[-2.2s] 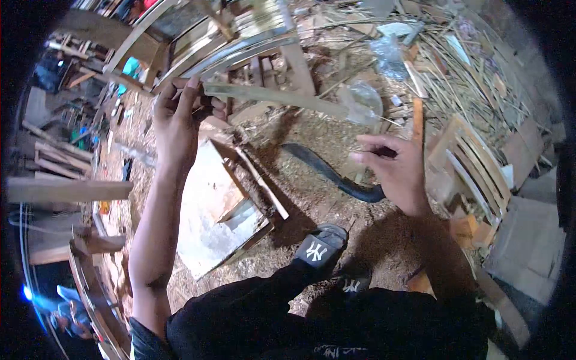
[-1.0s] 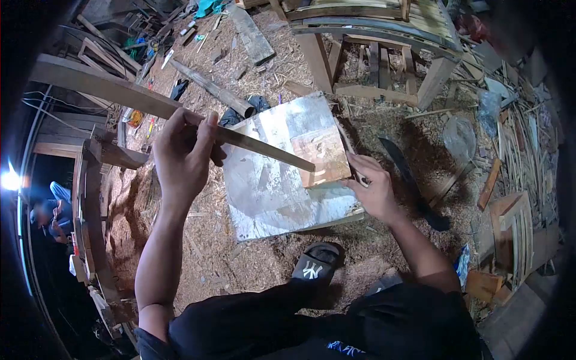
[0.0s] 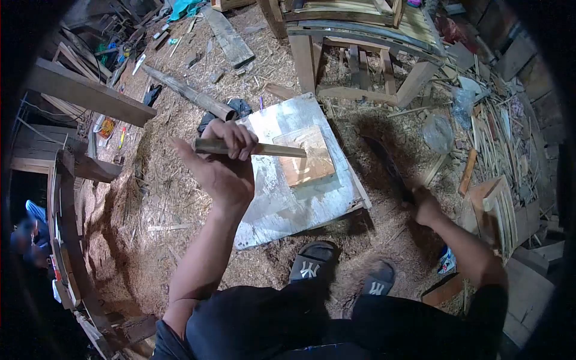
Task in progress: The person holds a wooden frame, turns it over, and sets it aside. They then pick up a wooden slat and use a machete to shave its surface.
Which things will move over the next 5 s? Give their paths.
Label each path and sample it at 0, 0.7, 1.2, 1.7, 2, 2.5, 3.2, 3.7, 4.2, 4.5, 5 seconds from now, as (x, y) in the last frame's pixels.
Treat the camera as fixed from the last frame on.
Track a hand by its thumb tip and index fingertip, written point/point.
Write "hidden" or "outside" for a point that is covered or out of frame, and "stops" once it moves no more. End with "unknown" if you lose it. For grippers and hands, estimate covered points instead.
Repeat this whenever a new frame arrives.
wooden slat: (256, 149) (283, 172) (299, 179) (295, 175) (296, 172) (298, 172) stops
black-handled machete: (397, 178) (399, 183) (328, 161) (318, 159) (317, 140) (316, 155) (329, 155) (336, 154) (338, 143) (321, 160) (326, 159)
left hand: (171, 135)/(228, 145) (204, 191)/(250, 204) (259, 226)/(270, 221) (243, 217)/(259, 216) (240, 213)/(257, 214) (243, 215)/(261, 215) (239, 211)/(261, 213) (239, 211)/(262, 214) (239, 206)/(263, 213) (240, 205)/(264, 212) (239, 199)/(264, 209)
right hand: (408, 204)/(411, 184) (401, 184)/(403, 184) (359, 192)/(365, 202) (349, 185)/(354, 192) (357, 182)/(358, 182) (349, 186)/(354, 191) (355, 180)/(362, 191) (361, 179)/(366, 193) (364, 176)/(369, 192) (351, 189)/(360, 199) (353, 187)/(361, 203)

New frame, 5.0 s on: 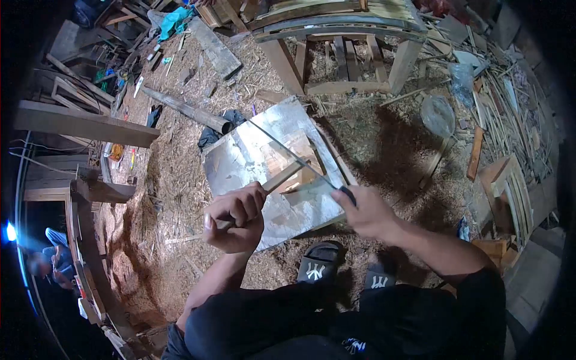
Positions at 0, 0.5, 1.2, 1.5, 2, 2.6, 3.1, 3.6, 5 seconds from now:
wooden slat: (265, 188) (267, 185) (261, 167) (272, 173) (273, 174) stops
black-handled machete: (305, 164) (311, 163) (313, 149) (312, 153) (311, 151) (311, 135) (311, 113) (311, 107) (321, 162)
left hand: (204, 220)/(238, 223) (204, 215)/(239, 219) (195, 189)/(237, 200) (203, 208)/(250, 210) (200, 215)/(248, 215) (206, 215)/(248, 215) (205, 217)/(249, 216) (202, 213)/(247, 215) (202, 214)/(246, 216)
right hand: (335, 190)/(349, 204) (338, 186)/(354, 206) (355, 171)/(364, 186) (347, 173)/(357, 189) (342, 174)/(353, 187) (348, 159)/(360, 181) (355, 161)/(364, 184) (356, 167)/(353, 181) (358, 181)/(363, 194)

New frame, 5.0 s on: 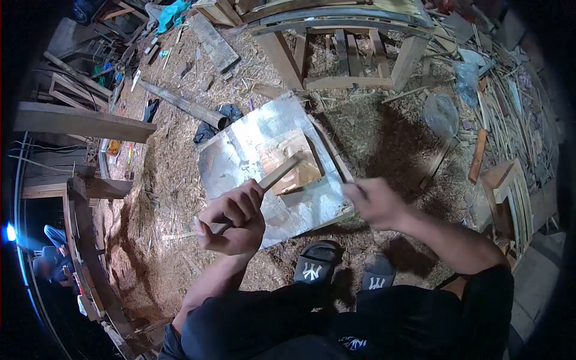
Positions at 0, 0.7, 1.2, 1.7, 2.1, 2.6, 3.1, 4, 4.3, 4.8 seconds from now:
wooden slat: (264, 184) (264, 186) (256, 188) (268, 196) (274, 196) (268, 184) (263, 181) (265, 182) (263, 181) (255, 182)
black-handled machete: (318, 165) (329, 149) (337, 152) (322, 158) (310, 152) (302, 146) (304, 149) (308, 153) (304, 114) (297, 158)
left hand: (190, 224)/(238, 224) (190, 226)/(237, 225) (195, 228)/(227, 226) (233, 246)/(254, 239) (229, 264)/(262, 241) (213, 235)/(245, 233) (205, 220)/(234, 228) (197, 214)/(231, 223) (196, 214)/(229, 224) (186, 216)/(227, 225)
right hand: (357, 188)/(362, 199) (352, 180)/(360, 195) (367, 163)/(377, 200) (357, 182)/(366, 204) (342, 174)/(348, 187) (340, 168)/(347, 186) (341, 176)/(348, 191) (336, 184)/(349, 202) (346, 168)/(352, 179) (317, 195)/(322, 189)

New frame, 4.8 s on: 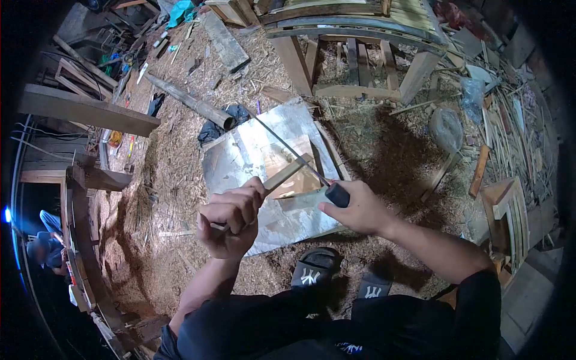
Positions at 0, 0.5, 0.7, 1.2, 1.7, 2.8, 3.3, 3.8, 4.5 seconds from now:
wooden slat: (267, 187) (259, 194) (259, 193) (258, 195) (249, 206) (263, 193) (265, 194) (266, 195) (269, 196)
black-handled machete: (306, 165) (306, 109) (306, 125) (321, 158) (324, 154) (315, 152) (321, 174) (309, 168) (318, 151)
square wooden block: (291, 168) (292, 168) (292, 169) (291, 181) stops
left hand: (195, 218)/(234, 229) (187, 224)/(226, 234) (192, 226)/(228, 235) (187, 227)/(223, 235) (161, 229)/(212, 243) (192, 225)/(232, 234) (192, 225)/(234, 236) (192, 227)/(237, 235) (195, 228)/(239, 235)
right hand: (323, 203)/(329, 198) (324, 143)/(319, 128) (322, 160)/(326, 158) (331, 200)/(330, 194) (337, 191)/(336, 191) (345, 181)/(345, 197) (342, 190)/(345, 197) (335, 194)/(346, 208) (345, 182)/(350, 200)

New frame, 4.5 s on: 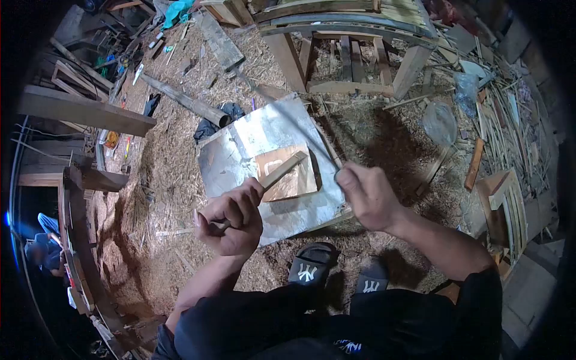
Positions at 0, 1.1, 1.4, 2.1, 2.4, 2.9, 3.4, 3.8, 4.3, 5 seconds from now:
wooden slat: (264, 184) (262, 182) (262, 184) (265, 182) (262, 183) (263, 184) (262, 187) (261, 188) (250, 177) (251, 178)
black-handled machete: (311, 141) (302, 163) (306, 142) (306, 158) (304, 160) (312, 159) (324, 165) (327, 163) stops
left hand: (191, 216)/(234, 225) (185, 205)/(232, 219) (185, 210)/(233, 221) (188, 209)/(235, 221) (187, 209)/(234, 219) (188, 208)/(234, 220) (185, 213)/(233, 222) (188, 223)/(231, 228) (182, 184)/(206, 202) (171, 184)/(206, 203)
right hand: (339, 170)/(345, 189) (326, 186)/(341, 202) (335, 177)/(343, 194) (335, 184)/(347, 196) (335, 185)/(347, 196) (337, 184)/(348, 192) (348, 177)/(355, 200) (354, 165)/(347, 195) (356, 163)/(349, 196) (357, 161)/(349, 196)

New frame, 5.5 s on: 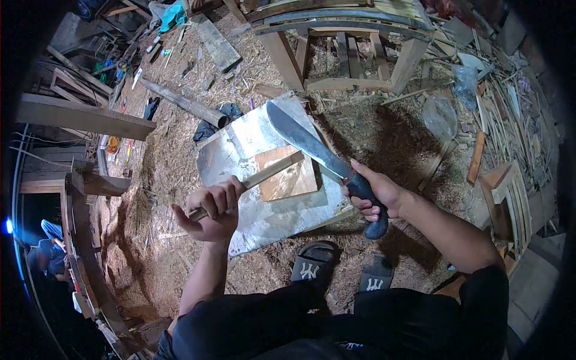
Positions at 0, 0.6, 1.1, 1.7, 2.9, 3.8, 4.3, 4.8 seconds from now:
wooden slat: (249, 183) (276, 203) (265, 191) (266, 194) (272, 197) (267, 187) stops
black-handled machete: (327, 159) (325, 158) (325, 148) (296, 158) (309, 152) (297, 130) (309, 143) (305, 156)
left hand: (168, 206)/(212, 217) (245, 283)/(259, 248) (205, 236)/(246, 238) (203, 245)/(244, 237) (224, 259)/(252, 244) (231, 239)/(232, 234) (238, 237)/(237, 234) (236, 239)/(236, 235)
right hand: (355, 158)/(349, 193) (354, 158)/(348, 194) (350, 180)/(346, 169) (334, 183)/(319, 159) (342, 176)/(330, 152) (338, 176)/(320, 148) (353, 178)/(339, 145) (338, 184)/(326, 161)

